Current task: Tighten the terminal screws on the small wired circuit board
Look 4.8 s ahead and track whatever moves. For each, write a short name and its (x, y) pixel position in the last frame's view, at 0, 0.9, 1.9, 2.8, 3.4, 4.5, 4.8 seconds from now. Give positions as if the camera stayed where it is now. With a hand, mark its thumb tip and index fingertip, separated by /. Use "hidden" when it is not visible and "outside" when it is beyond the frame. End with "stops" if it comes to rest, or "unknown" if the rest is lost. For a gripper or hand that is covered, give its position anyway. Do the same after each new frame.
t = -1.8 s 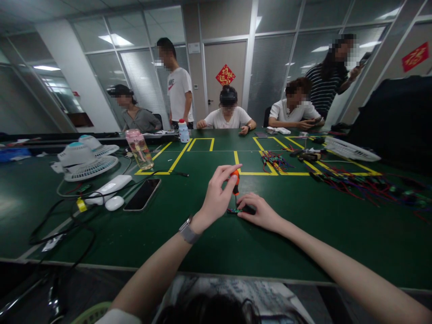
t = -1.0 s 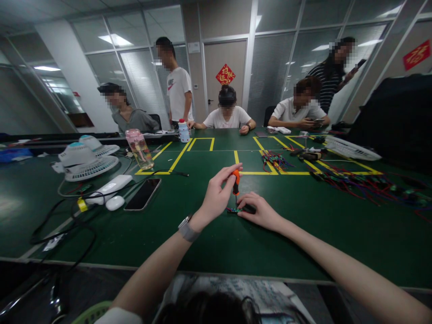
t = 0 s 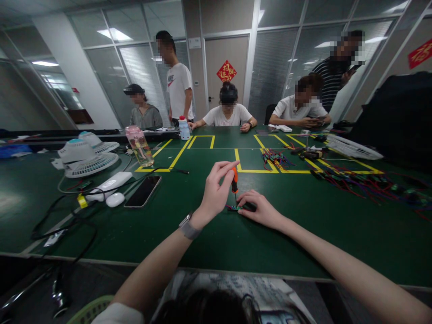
left hand: (234, 172)/(240, 164) (234, 173)/(240, 162) (237, 175)/(243, 165) (240, 178)/(244, 169) (234, 173)/(245, 164) (238, 175)/(242, 167) (239, 175)/(244, 166)

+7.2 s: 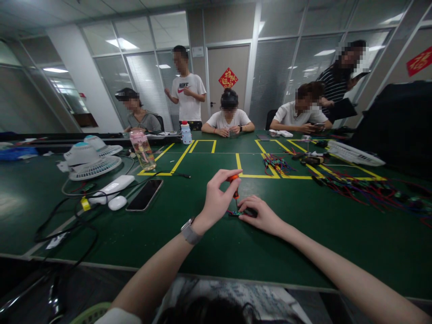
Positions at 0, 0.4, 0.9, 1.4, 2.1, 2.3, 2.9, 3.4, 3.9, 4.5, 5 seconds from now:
left hand: (238, 179)/(242, 170) (239, 179)/(243, 172) (239, 179)/(242, 172) (236, 178)/(242, 171) (238, 180)/(242, 173) (233, 177)/(242, 168) (239, 180)/(242, 173) (245, 185)/(250, 175) (243, 184)/(247, 172) (234, 177)/(241, 167) (236, 178)/(244, 169)

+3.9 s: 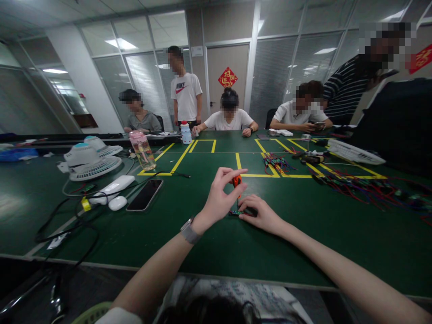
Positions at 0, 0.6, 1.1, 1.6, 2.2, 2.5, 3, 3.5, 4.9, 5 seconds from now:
left hand: (242, 183)/(246, 171) (234, 177)/(241, 166) (235, 178)/(243, 169) (237, 178)/(242, 169) (238, 179)/(243, 170) (241, 181)/(242, 171) (241, 182)/(245, 174) (242, 182)/(244, 172) (237, 178)/(240, 172) (234, 177)/(240, 173)

